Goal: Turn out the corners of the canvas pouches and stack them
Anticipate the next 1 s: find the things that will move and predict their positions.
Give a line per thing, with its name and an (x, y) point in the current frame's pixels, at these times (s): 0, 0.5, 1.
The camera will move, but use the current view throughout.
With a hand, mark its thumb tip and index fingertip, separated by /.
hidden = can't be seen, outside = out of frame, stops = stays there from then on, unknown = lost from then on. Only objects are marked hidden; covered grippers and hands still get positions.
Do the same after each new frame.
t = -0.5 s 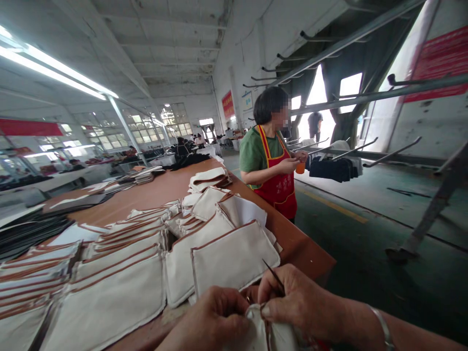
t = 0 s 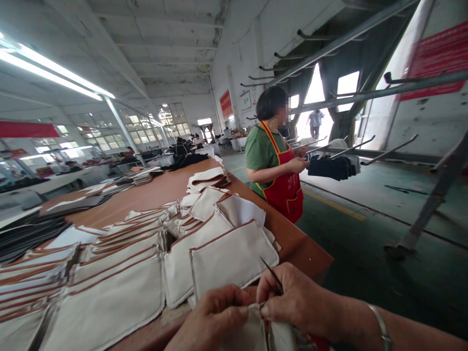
red-handled pointed scissors: (284, 291) (282, 294) (285, 319)
cream canvas pouch with brown trim: (262, 332) (267, 334) (253, 346)
left hand: (251, 313)/(252, 316) (250, 326)/(249, 323) (260, 326)/(254, 337)
right hand: (263, 319)/(261, 311) (263, 321)/(260, 314) (268, 329)/(272, 343)

